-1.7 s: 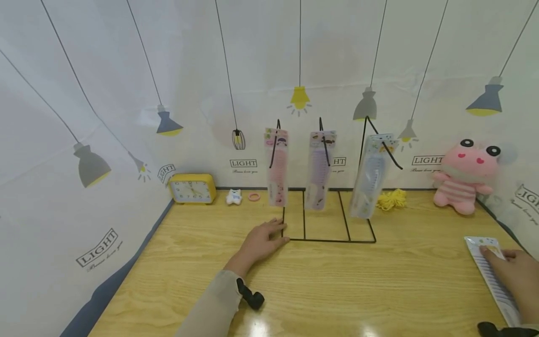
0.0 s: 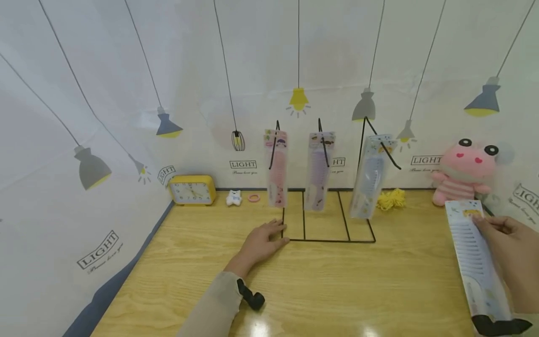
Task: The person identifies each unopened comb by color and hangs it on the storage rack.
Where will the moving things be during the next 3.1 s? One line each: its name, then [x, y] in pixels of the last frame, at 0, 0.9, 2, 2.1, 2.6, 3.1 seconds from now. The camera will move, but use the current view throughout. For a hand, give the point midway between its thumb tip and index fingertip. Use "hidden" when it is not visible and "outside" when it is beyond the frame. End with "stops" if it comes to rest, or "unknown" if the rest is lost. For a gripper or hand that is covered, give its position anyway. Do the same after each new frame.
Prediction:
blue comb in clear packaging: [476, 259] [408, 225] [394, 207] [390, 201] [375, 186] [372, 182]
right hand: [463, 218] [406, 183] [395, 173] [392, 169] [383, 161] [382, 167]

